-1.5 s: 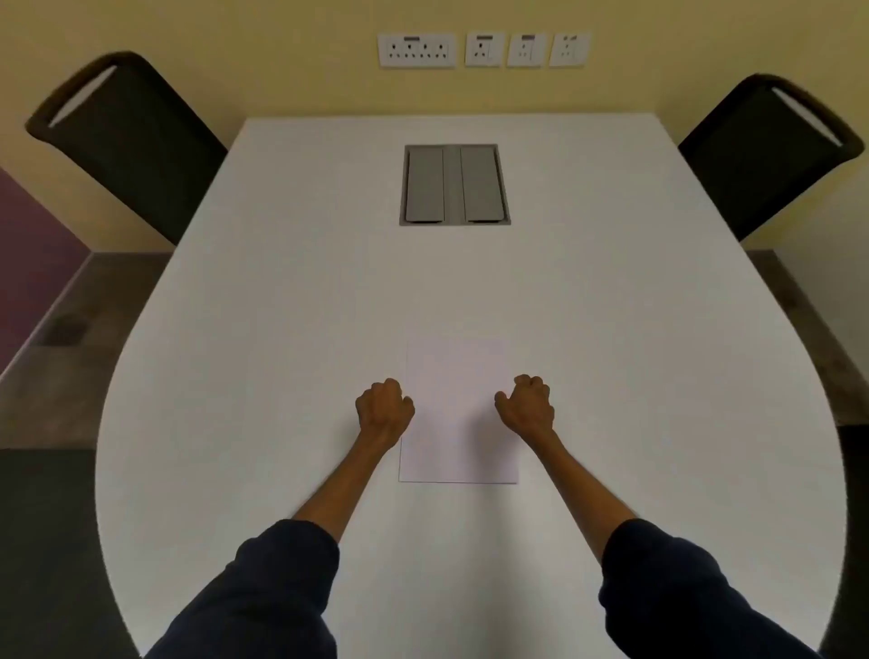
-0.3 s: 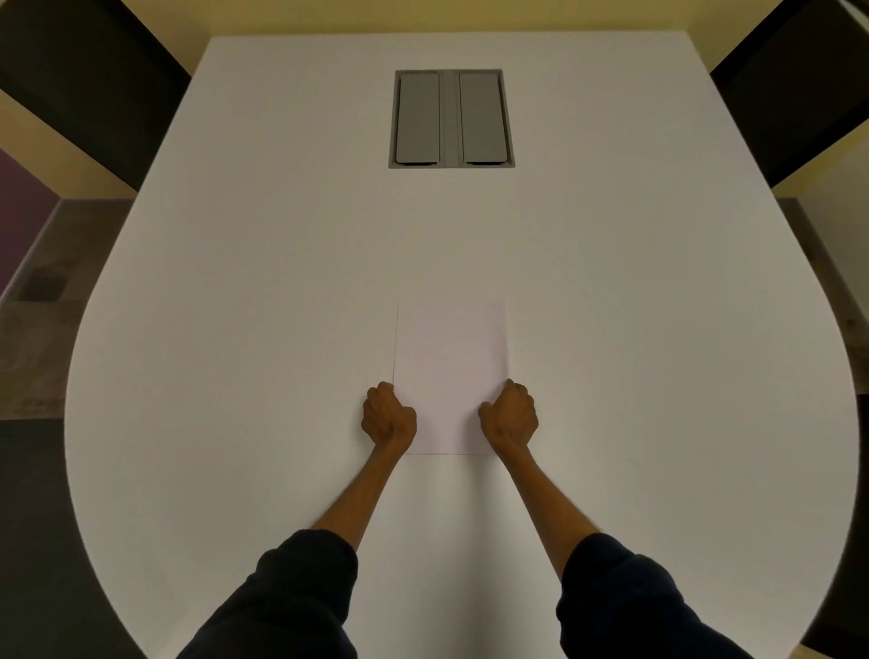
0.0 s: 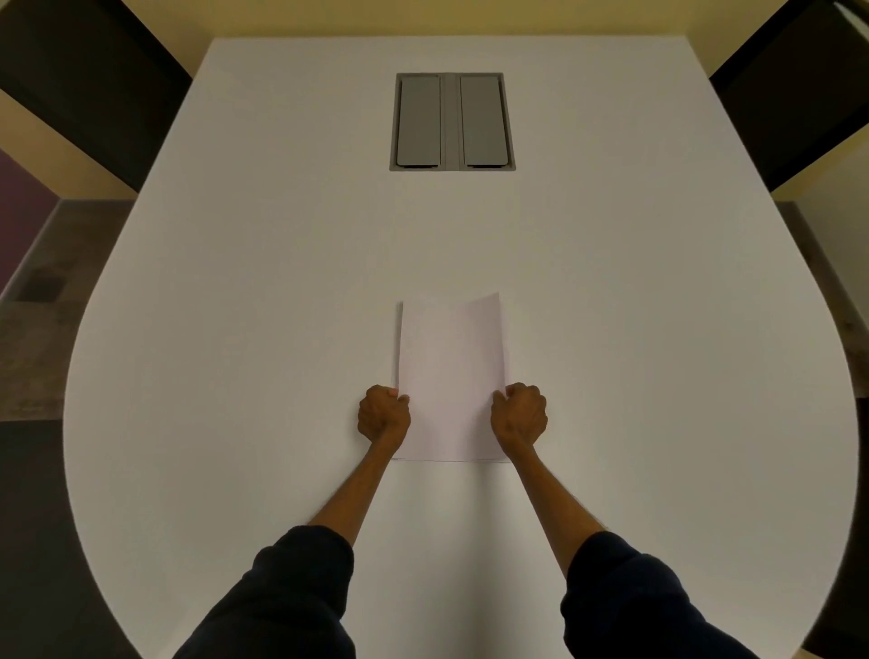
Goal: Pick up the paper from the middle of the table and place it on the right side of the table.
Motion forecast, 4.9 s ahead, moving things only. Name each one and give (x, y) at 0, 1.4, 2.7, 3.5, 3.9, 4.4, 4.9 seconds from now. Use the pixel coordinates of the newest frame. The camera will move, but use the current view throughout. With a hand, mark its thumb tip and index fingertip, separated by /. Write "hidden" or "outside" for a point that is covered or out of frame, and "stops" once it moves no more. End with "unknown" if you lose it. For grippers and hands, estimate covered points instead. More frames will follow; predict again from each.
white paper sheet: (451, 378) (470, 336) outside outside outside outside (809, 387)
left hand: (407, 399)/(396, 398) (404, 360)/(402, 365) outside outside outside outside (834, 463)/(816, 469)
right hand: (503, 394)/(503, 398) (545, 373)/(535, 378) outside outside outside outside outside

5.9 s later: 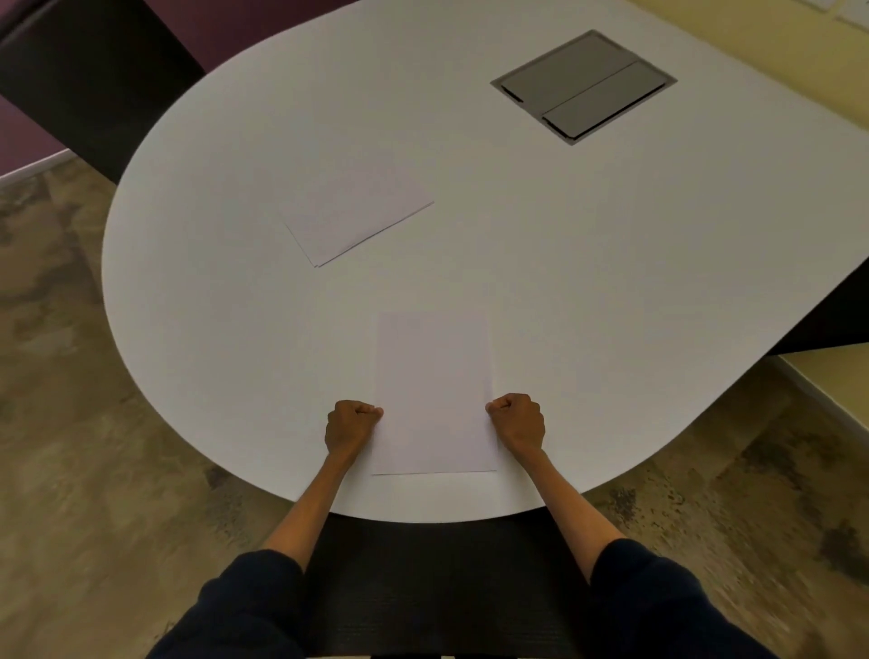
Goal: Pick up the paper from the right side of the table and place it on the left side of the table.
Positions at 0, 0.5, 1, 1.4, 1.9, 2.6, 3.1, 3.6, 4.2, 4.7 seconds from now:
left hand: (381, 410)/(376, 415) (382, 413)/(370, 417) (405, 449)/(395, 380) (403, 453)/(399, 382) (401, 451)/(399, 383) (341, 350)/(304, 305) outside outside outside outside
right hand: (494, 408)/(492, 417) (490, 409)/(498, 403) (457, 433)/(474, 382) (456, 449)/(471, 380) (455, 448)/(472, 380) (419, 332)/(437, 303) (128, 303)/(155, 246) outside outside outside

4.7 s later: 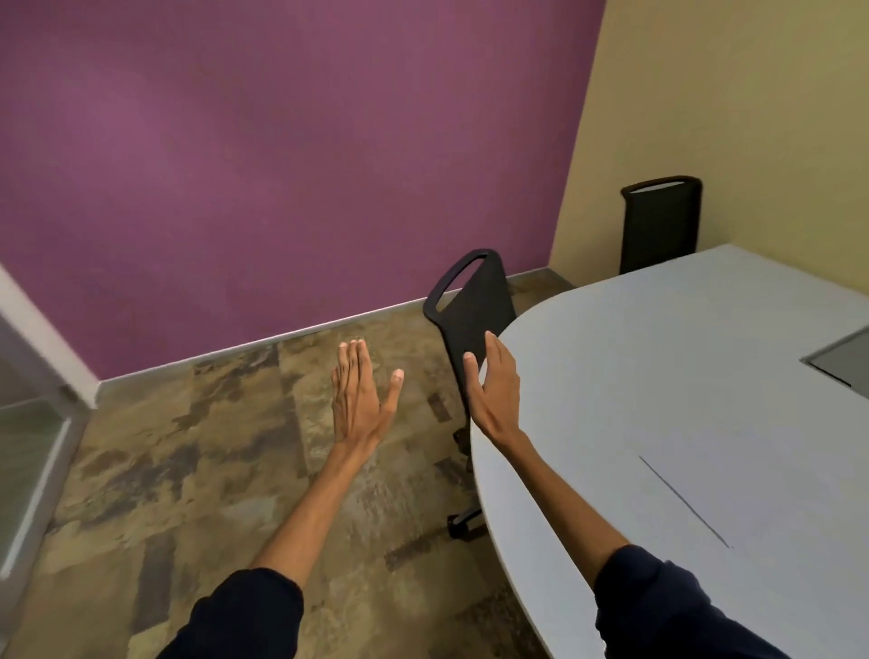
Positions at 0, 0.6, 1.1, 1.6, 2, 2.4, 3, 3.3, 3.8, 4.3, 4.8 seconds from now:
white paper sheet: (740, 482) (740, 482) (740, 482) (740, 482) (740, 482) (740, 482) (724, 471) (720, 470) (727, 468) (738, 461) (789, 420)
left hand: (395, 373)/(357, 343) (513, 337)/(493, 311) (641, 376)/(621, 343) (670, 393)/(676, 384) (659, 415)/(669, 413) (677, 443)/(669, 432) (678, 447)/(673, 436) (680, 440)/(673, 434) (687, 433)/(680, 435) (694, 426)/(686, 430) (723, 382)/(719, 384)
right hand: (467, 355)/(486, 333) (590, 353)/(621, 351) (717, 422)/(749, 433) (761, 461)/(790, 477) (748, 488)/(778, 503) (730, 495)/(772, 524) (723, 500)/(764, 519) (749, 511)/(758, 517) (770, 511)/(747, 511) (784, 506)/(764, 507) (822, 476)/(816, 478)

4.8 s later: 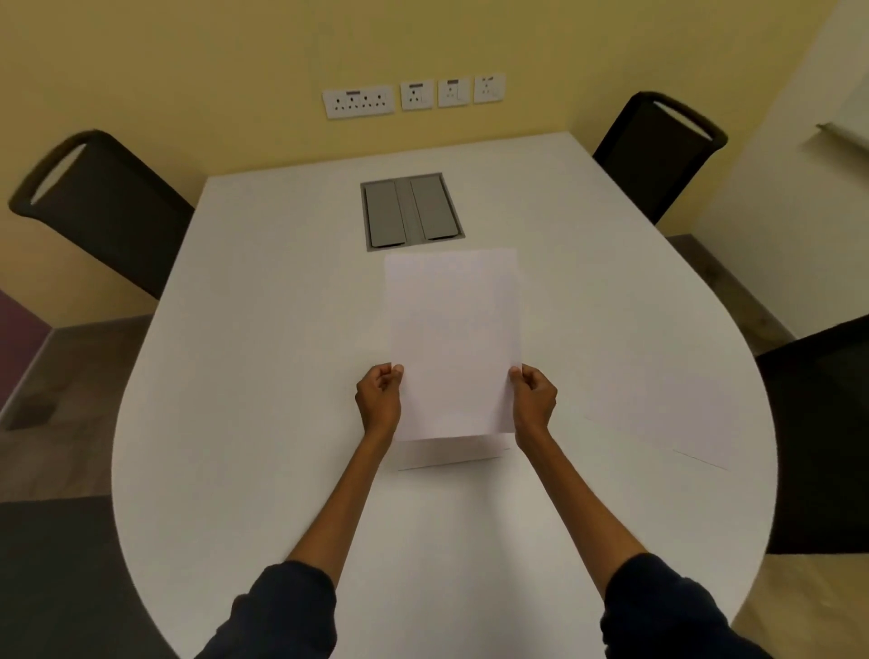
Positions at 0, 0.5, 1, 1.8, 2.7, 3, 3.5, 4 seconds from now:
white paper sheet: (455, 344) (502, 367) (750, 538) outside outside outside outside (843, 93)
left hand: (399, 368)/(397, 370) (416, 399)/(418, 399) (600, 516)/(602, 513) outside outside outside outside (817, 114)/(814, 115)
right hand: (515, 372)/(511, 374) (591, 419)/(585, 418) outside outside outside outside outside outside

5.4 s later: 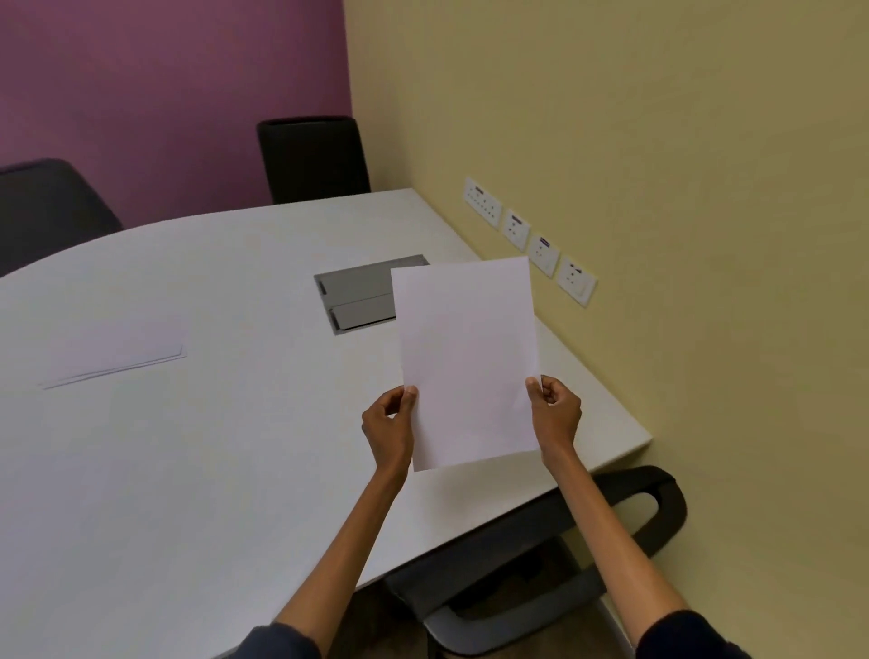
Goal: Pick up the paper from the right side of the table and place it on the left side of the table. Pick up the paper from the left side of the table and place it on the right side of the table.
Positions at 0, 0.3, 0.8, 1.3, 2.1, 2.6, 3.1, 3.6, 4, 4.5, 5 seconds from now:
white paper sheet: (468, 363) (436, 378) (429, 415) (439, 432) (430, 429) stops
left hand: (411, 390)/(412, 390) (389, 405)/(391, 407) (391, 439)/(394, 446) (404, 452)/(396, 456) (430, 457)/(401, 429) (431, 464)/(402, 431) (423, 440)/(391, 422) (318, 424)/(274, 412) outside unknown
right hand: (531, 383)/(532, 403) (490, 384)/(490, 395) (473, 411)/(475, 417) (479, 426)/(483, 429) (466, 438)/(464, 408) (465, 446)/(457, 413) (452, 428)/(451, 408) (348, 392)/(346, 368) (57, 482)/(60, 433) outside unknown

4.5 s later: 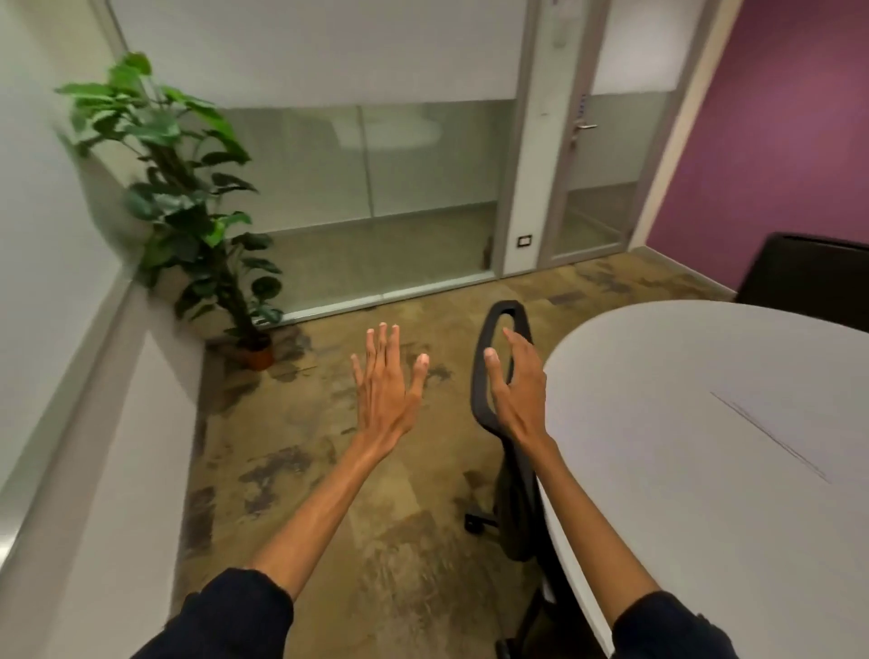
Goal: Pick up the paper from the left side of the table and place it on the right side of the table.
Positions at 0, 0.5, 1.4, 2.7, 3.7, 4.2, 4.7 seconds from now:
left hand: (421, 357)/(392, 325) (371, 273)/(345, 253) (390, 207)/(381, 200) (630, 191)/(637, 189) (769, 280)/(790, 286) (778, 349)/(786, 358) (771, 379)/(794, 390)
right hand: (491, 349)/(504, 328) (422, 262)/(435, 247) (424, 202)/(437, 200) (647, 202)/(663, 205) (759, 297)/(768, 311) (741, 365)/(738, 380) (740, 390)/(729, 401)

